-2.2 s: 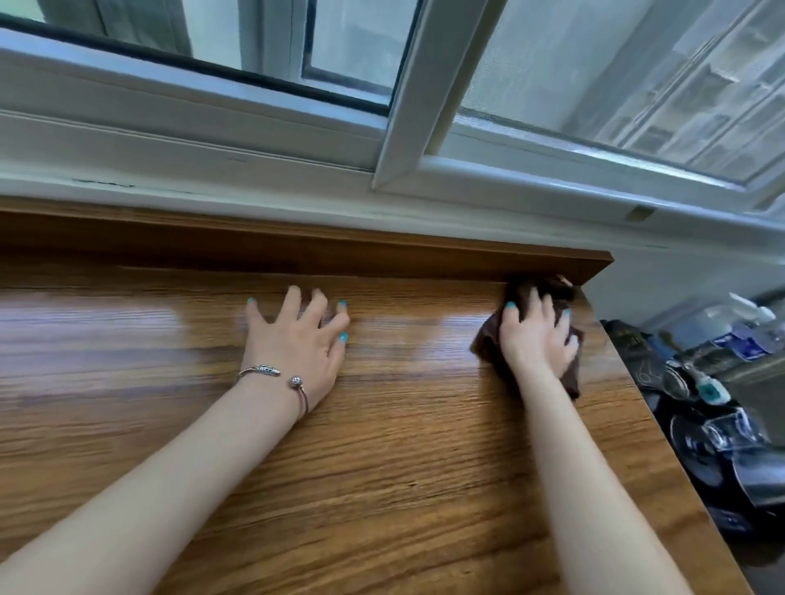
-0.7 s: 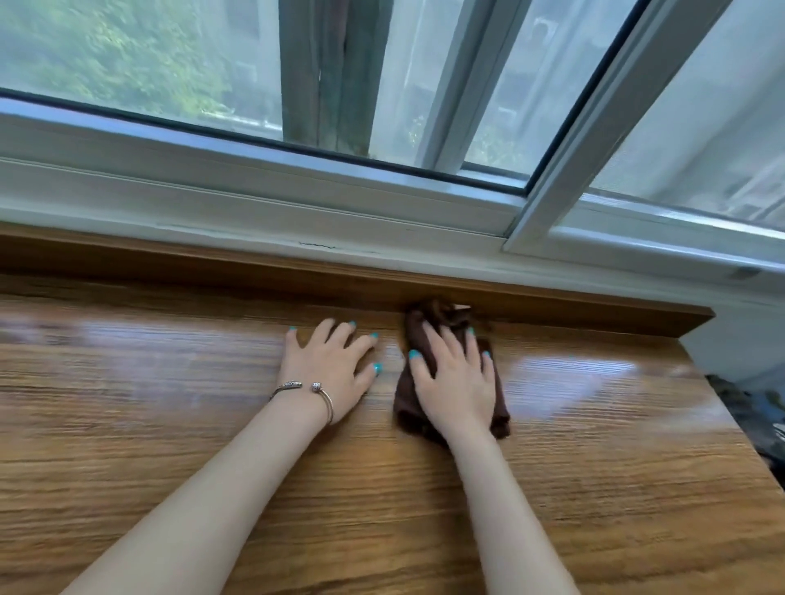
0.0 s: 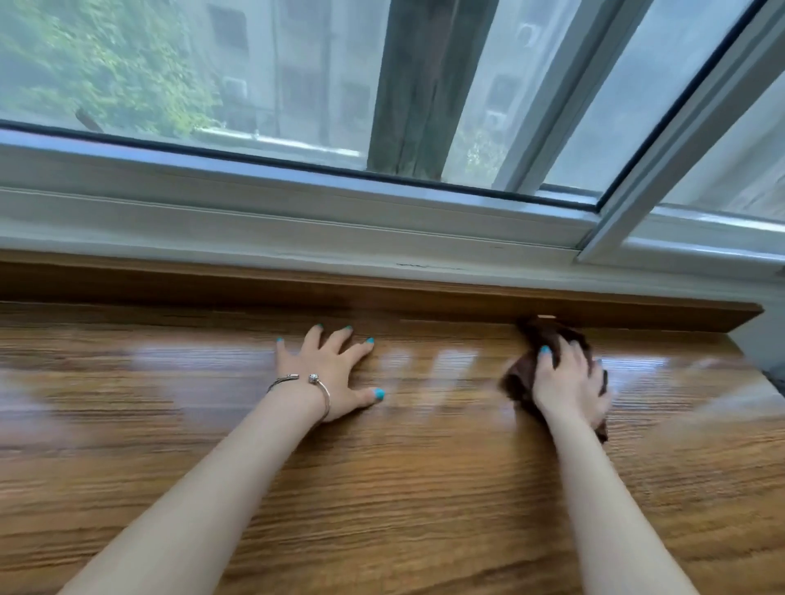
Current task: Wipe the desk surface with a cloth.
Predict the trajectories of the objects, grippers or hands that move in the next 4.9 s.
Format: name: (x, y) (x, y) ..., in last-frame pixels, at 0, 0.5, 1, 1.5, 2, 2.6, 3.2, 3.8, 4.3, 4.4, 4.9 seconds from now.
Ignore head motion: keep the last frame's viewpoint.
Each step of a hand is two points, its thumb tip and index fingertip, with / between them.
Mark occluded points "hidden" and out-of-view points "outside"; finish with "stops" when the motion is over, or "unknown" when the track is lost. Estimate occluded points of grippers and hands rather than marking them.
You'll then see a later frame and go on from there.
brown cleaning cloth: (554, 373) (527, 376) (440, 377) (328, 374) (222, 389) (242, 369) (203, 375) outside outside outside outside
left hand: (385, 387)/(375, 337) (380, 384)/(370, 332) (262, 413)/(265, 328) (259, 418)/(265, 329) (78, 430)/(120, 324) (14, 408)/(54, 333) outside/(8, 364) outside outside outside outside
right hand: (545, 351)/(560, 338) (515, 349)/(536, 339) (408, 355)/(430, 333) (300, 368)/(312, 332) (178, 394)/(199, 351) (225, 349)/(246, 323) (172, 341)/(214, 318) outside outside outside outside

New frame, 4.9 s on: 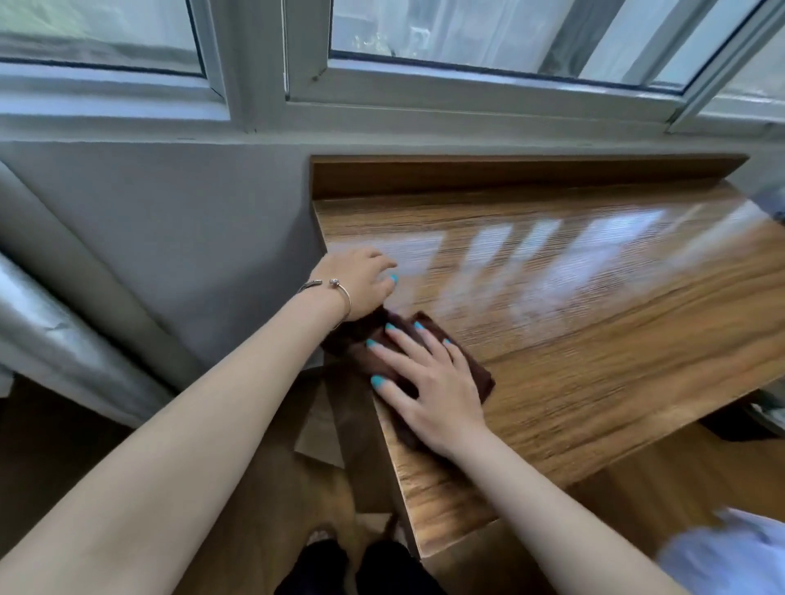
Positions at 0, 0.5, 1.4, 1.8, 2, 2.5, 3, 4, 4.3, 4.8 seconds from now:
brown cleaning cloth: (412, 371) (458, 365) (564, 280) (655, 274) (613, 283) (631, 270) (696, 249) (753, 234) (749, 241) outside
left hand: (393, 270)/(397, 256) (416, 280)/(412, 269) (496, 264)/(482, 242) (537, 283)/(516, 285) (565, 289)/(544, 287) (598, 277)/(579, 282) (661, 261)/(634, 257) (690, 231)/(678, 228) (725, 232)/(709, 222) (759, 246)/(739, 230)
right hand: (377, 377)/(372, 340) (427, 357)/(421, 323) (547, 276)/(540, 255) (638, 258)/(642, 248) (605, 290)/(589, 266) (622, 269)/(605, 251) (699, 253)/(671, 238) (741, 229)/(739, 219) (745, 243)/(727, 229) (778, 257)/(767, 240)

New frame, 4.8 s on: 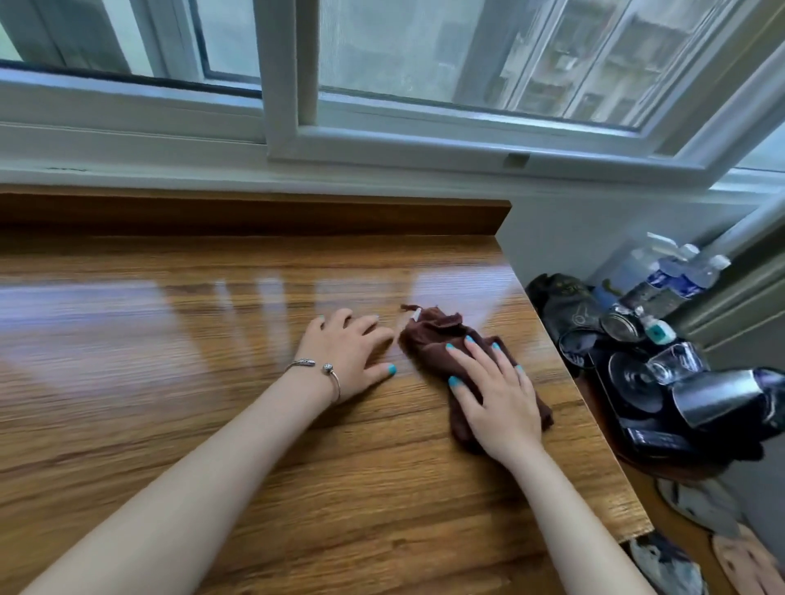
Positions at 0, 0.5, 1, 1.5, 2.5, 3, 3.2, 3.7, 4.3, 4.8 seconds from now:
brown cleaning cloth: (471, 373) (492, 403) (302, 454) (243, 489) (145, 545) (46, 567) outside outside outside hidden
left hand: (398, 361)/(396, 325) (360, 394)/(372, 353) (155, 456)/(188, 410) (26, 511)/(70, 452) outside outside outside outside outside outside
right hand: (454, 380)/(451, 347) (472, 403)/(477, 371) (281, 459)/(296, 413) (217, 487)/(240, 437) (112, 551)/(155, 485) (7, 569)/(57, 486) outside outside outside unknown

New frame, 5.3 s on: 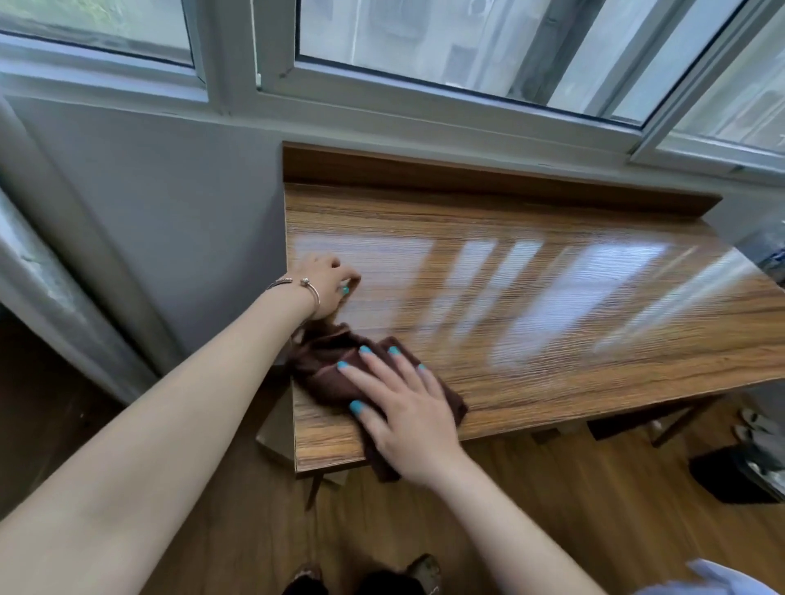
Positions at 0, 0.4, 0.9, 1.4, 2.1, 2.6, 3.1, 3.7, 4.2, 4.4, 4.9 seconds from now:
brown cleaning cloth: (373, 390) (492, 342) (561, 329) (563, 329) (652, 287) (667, 246) (616, 217) (584, 185) (571, 205) (570, 202) (579, 202)
left hand: (342, 284)/(357, 271) (374, 285)/(366, 280) (513, 286)/(486, 289) (543, 300)/(502, 287) (582, 256)/(568, 216) (618, 224)/(615, 219) (586, 235)/(581, 199) (556, 209)/(554, 176) (546, 220)/(528, 192) (545, 214)/(526, 188) (563, 205)/(551, 193)
right hand: (358, 400)/(345, 358) (460, 341)/(460, 310) (570, 316)/(588, 294) (563, 332)/(581, 333) (659, 281)/(686, 249) (672, 238)/(653, 231) (611, 239)/(606, 203) (581, 198)/(578, 173) (573, 220)/(572, 201) stops

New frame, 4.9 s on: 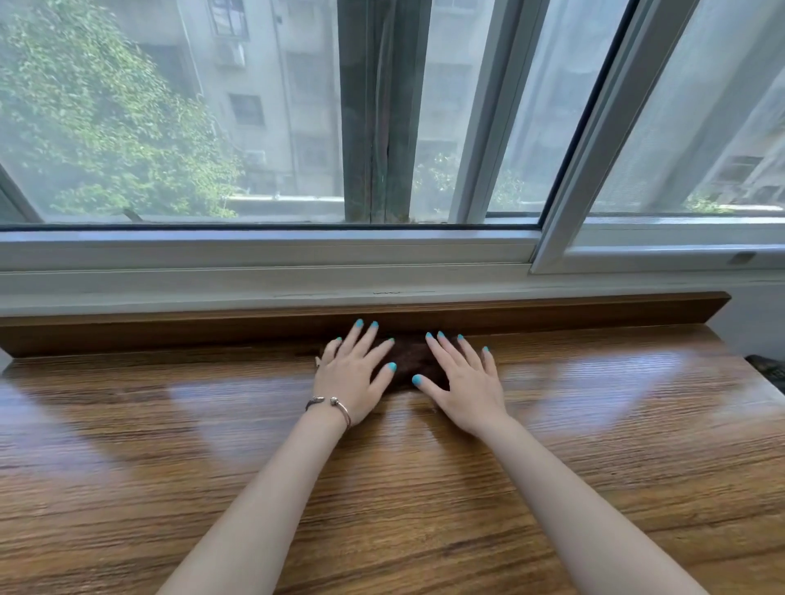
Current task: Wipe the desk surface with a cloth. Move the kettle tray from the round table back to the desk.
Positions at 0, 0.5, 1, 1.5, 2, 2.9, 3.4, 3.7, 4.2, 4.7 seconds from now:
brown cleaning cloth: (405, 361) (404, 361) (384, 363) stops
left hand: (393, 360)/(392, 335) (389, 368)/(389, 344) (570, 426)/(575, 425) outside outside outside outside outside outside outside
right hand: (418, 374)/(430, 334) (426, 369)/(434, 347) (601, 453)/(606, 440) outside outside outside outside outside outside outside

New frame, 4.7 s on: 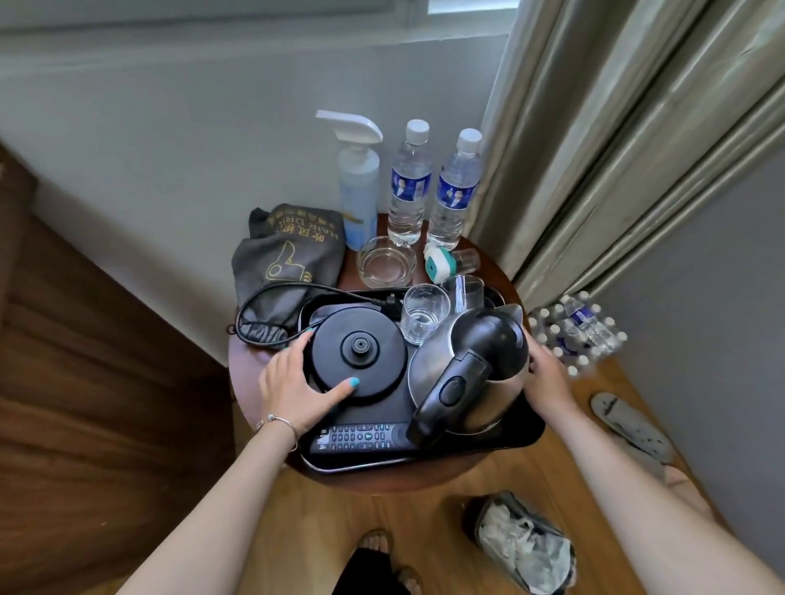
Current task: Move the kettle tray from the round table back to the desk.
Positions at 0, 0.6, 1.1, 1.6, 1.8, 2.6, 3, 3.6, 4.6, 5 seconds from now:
left hand: (354, 378)/(311, 330) (361, 384)/(321, 328) (352, 388)/(324, 323) (340, 399)/(314, 332) (324, 412)/(292, 337) outside outside unknown
right hand: (508, 357)/(508, 320) (513, 350)/(516, 322) (528, 371)/(508, 322) (551, 375)/(530, 319) (552, 380)/(528, 317) (407, 484)/(378, 344) outside unknown

